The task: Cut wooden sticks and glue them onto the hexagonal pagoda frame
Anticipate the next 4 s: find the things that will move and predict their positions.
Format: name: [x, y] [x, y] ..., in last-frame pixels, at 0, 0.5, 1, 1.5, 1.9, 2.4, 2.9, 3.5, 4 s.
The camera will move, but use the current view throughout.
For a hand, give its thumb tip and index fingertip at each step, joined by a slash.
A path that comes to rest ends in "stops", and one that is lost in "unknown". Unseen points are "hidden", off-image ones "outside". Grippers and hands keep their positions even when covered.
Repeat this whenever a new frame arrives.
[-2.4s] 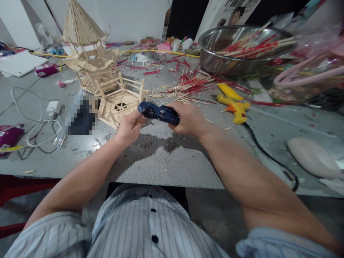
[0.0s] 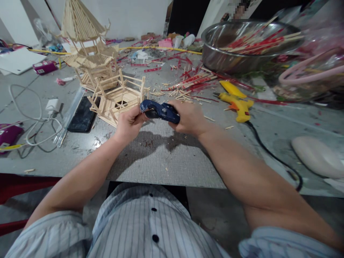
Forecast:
blue pipe cutter: [160, 111] [159, 111] [169, 95] [172, 107] [166, 105] [174, 98] stops
short wooden stick: [144, 113] [143, 113] [145, 113] [135, 104] [130, 100] [133, 99] [133, 100] [128, 105] [128, 105]
left hand: [150, 114]/[150, 116] [150, 113]/[147, 117] [151, 112]/[149, 113] [135, 106]/[133, 110] [130, 103]/[128, 104] [133, 104]/[128, 105] [131, 106]/[129, 106] [120, 115]/[118, 113] [120, 115]/[116, 114]
right hand: [169, 121]/[162, 107] [168, 121]/[163, 108] [171, 112]/[172, 98] [167, 116]/[179, 102] [162, 107]/[160, 102] [136, 101]/[135, 99] [139, 101]/[136, 103] stops

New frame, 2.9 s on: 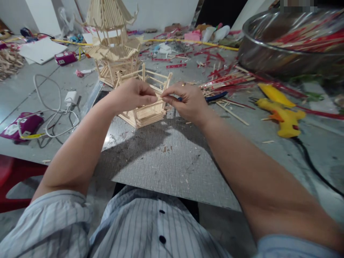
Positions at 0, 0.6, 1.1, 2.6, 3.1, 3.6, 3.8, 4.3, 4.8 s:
blue pipe cutter: [208, 99] [208, 99] [208, 99] [208, 99] [208, 99] [201, 102] [224, 80] [268, 65] [268, 64]
short wooden stick: [156, 97] [150, 103] [150, 103] [153, 98] [172, 116] [167, 119] [164, 121] [169, 116] [176, 115]
left hand: [153, 104]/[151, 104] [139, 113]/[137, 111] [141, 113]/[136, 111] [149, 110]/[158, 100] [176, 118]/[173, 120] [172, 117]/[170, 118] [170, 113]/[163, 114] [173, 110]/[161, 114] [172, 114]/[172, 102]
right hand: [162, 99]/[158, 101] [162, 99]/[158, 100] [162, 98]/[157, 100] [164, 98]/[158, 102] [199, 115]/[211, 111] [205, 111]/[209, 111] [213, 100]/[220, 101] [230, 93]/[206, 94] [222, 107]/[198, 96]

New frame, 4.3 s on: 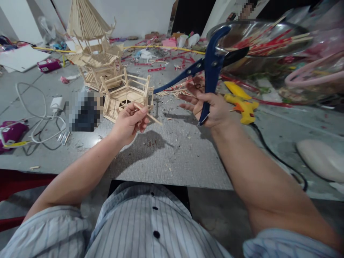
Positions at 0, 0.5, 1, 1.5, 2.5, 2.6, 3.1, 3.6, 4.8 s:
blue pipe cutter: [211, 70] [206, 70] [208, 72] [203, 75] [168, 108] stops
short wooden stick: [148, 115] [155, 113] [149, 117] [155, 108] [149, 111] [149, 111] stops
left hand: [150, 109]/[141, 113] [151, 112]/[151, 102] [158, 126]/[158, 111] [151, 108]/[155, 108] [145, 113]/[147, 116] [146, 114]/[148, 115] [148, 115]/[149, 117] [148, 115]/[149, 119] [143, 116]/[149, 120]
right hand: [195, 92]/[178, 94] [190, 104]/[171, 96] [191, 105]/[173, 107] [180, 103]/[180, 97] [174, 120]/[168, 101] [174, 120]/[167, 102] stops

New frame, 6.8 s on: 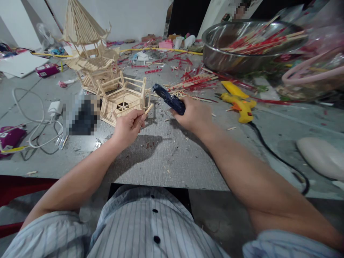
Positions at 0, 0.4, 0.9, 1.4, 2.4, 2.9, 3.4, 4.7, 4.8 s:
blue pipe cutter: [169, 99] [172, 109] stops
short wooden stick: [146, 113] [134, 103] [122, 106] [131, 104] [129, 106] [129, 107] [127, 108] [128, 107] [130, 106]
left hand: [144, 117]/[145, 122] [132, 105]/[129, 110] [123, 105]/[120, 104] [130, 107]/[125, 111] unknown
right hand: [171, 111]/[176, 102] [168, 116]/[181, 104] [153, 110]/[150, 106] [137, 105]/[135, 102] [136, 105]/[135, 105] [136, 105]/[135, 105] [136, 104]/[136, 105] [133, 106]/[135, 108] [133, 106]/[135, 107]

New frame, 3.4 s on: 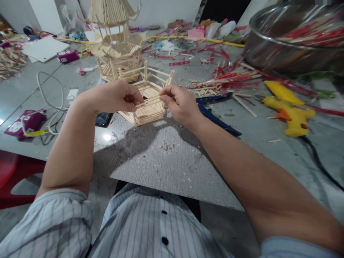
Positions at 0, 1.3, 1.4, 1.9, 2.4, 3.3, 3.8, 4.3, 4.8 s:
short wooden stick: [149, 101] [150, 100] [153, 99] [158, 97] [159, 96] [160, 95] [150, 100] stops
left hand: [134, 109]/[139, 105] [144, 105]/[143, 105] [151, 103]/[148, 103] [153, 99]/[154, 103] [154, 99]/[155, 102] [156, 97]/[155, 102] [146, 84]/[143, 93] [139, 96]/[134, 100] [135, 106]/[132, 108]
right hand: [160, 98]/[159, 98] [157, 99]/[157, 102] [156, 99]/[157, 100] [158, 97]/[159, 97] [157, 98]/[158, 97] [159, 98]/[158, 97] [166, 93]/[162, 91] [169, 90]/[167, 92] [163, 97]/[160, 94]

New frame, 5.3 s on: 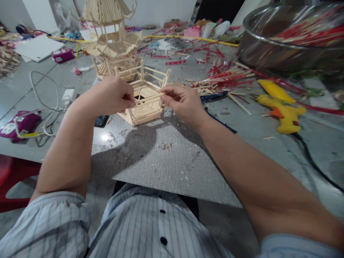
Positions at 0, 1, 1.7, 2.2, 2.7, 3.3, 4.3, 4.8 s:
short wooden stick: [147, 99] [153, 96] [158, 97] [156, 98] [156, 98] [156, 95] hidden hidden
left hand: [132, 105]/[128, 109] [148, 98]/[143, 100] [150, 99]/[154, 103] [152, 101]/[152, 102] [149, 101]/[149, 104] [151, 96]/[150, 101] [113, 106]/[117, 104] [131, 125]/[128, 125]
right hand: [160, 99]/[156, 95] [160, 96]/[156, 93] [158, 97]/[157, 95] [157, 103]/[157, 93] [156, 101]/[158, 97] [160, 100]/[156, 94] [169, 100]/[161, 99] [169, 106]/[155, 105]

